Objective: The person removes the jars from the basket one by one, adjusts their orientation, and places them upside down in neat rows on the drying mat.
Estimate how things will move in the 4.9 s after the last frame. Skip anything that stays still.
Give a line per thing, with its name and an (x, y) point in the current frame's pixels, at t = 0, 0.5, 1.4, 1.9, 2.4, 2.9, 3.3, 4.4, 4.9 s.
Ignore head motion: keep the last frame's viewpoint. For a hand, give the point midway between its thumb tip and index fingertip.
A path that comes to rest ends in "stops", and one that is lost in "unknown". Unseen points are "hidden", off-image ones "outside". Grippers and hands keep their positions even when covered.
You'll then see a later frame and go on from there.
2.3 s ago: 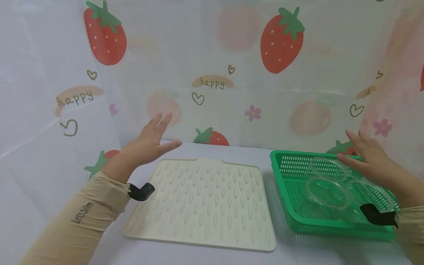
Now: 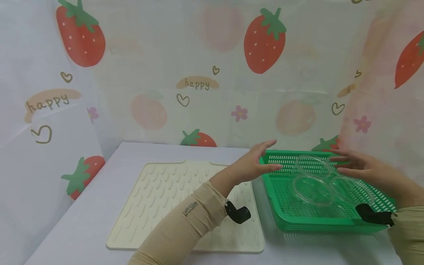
clear plastic jar: (310, 199) (310, 199) (301, 198) (298, 198) (292, 195) (292, 194) (292, 194) (292, 190) (293, 190)
left hand: (272, 151) (270, 158) (262, 164) (260, 165) (257, 167) (254, 167) (254, 169) stops
right hand: (322, 159) (315, 169) (305, 179) (300, 182) (293, 178) (293, 181) (294, 181) (289, 175) (289, 175)

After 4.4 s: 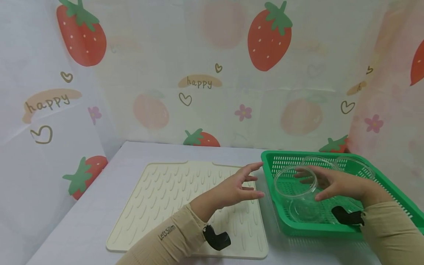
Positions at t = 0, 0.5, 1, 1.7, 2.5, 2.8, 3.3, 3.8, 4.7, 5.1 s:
clear plastic jar: (299, 194) (300, 194) (299, 194) (302, 174) (259, 153) (239, 154) (220, 158) (216, 165) (215, 167) (202, 155)
left hand: (258, 174) (257, 174) (254, 173) (244, 166) (207, 149) (197, 147) (188, 147) (197, 150) (202, 156) (184, 147)
right hand: (296, 178) (295, 177) (293, 177) (296, 160) (253, 144) (236, 145) (216, 150) (209, 159) (208, 158) (213, 145)

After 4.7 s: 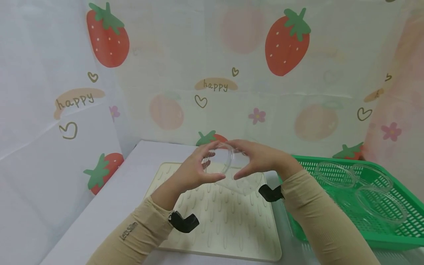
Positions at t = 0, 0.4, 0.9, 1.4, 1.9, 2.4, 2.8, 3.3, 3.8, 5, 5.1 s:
clear plastic jar: (232, 168) (219, 157) (213, 146) (213, 144) (218, 146) (222, 148) (222, 147) (216, 144) (197, 153) (178, 169) (178, 168)
left hand: (219, 157) (202, 147) (190, 139) (191, 139) (198, 143) (203, 151) (205, 155) (182, 149) (170, 152) (168, 156) (168, 155)
right hand: (225, 159) (231, 147) (233, 141) (227, 146) (232, 145) (240, 143) (240, 142) (224, 139) (199, 143) (180, 159) (180, 159)

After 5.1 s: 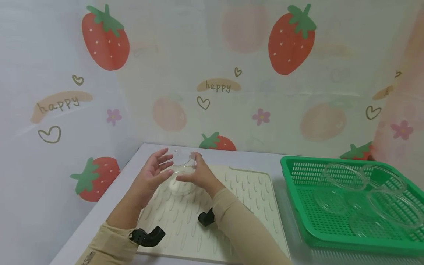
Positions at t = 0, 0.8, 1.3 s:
left hand: (172, 158) (174, 156) (187, 147)
right hand: (184, 162) (197, 147) (214, 122)

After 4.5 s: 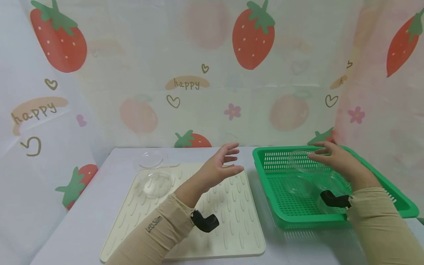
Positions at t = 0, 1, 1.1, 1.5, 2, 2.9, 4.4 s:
clear plastic jar: (303, 174) (286, 175) (285, 175) (281, 174) (279, 173) (281, 168) (284, 147)
left hand: (237, 154) (232, 157) (231, 157) (228, 158) (227, 159) (227, 159) (219, 154)
right hand: (300, 148) (288, 162) (287, 163) (281, 161) (278, 163) (275, 155) (277, 138)

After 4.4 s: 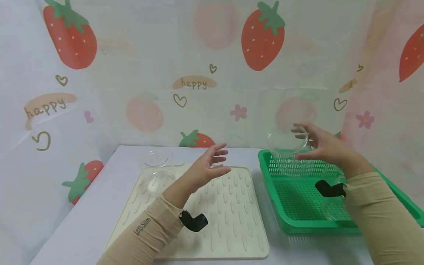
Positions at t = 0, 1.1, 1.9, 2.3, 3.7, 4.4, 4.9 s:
clear plastic jar: (291, 150) (237, 140) (204, 158) (206, 163) (212, 177) (203, 160) (197, 149)
left hand: (225, 155) (196, 151) (188, 167) (186, 160) (200, 171) (187, 159) (178, 150)
right hand: (284, 140) (236, 131) (207, 149) (203, 155) (203, 172) (215, 147) (218, 140)

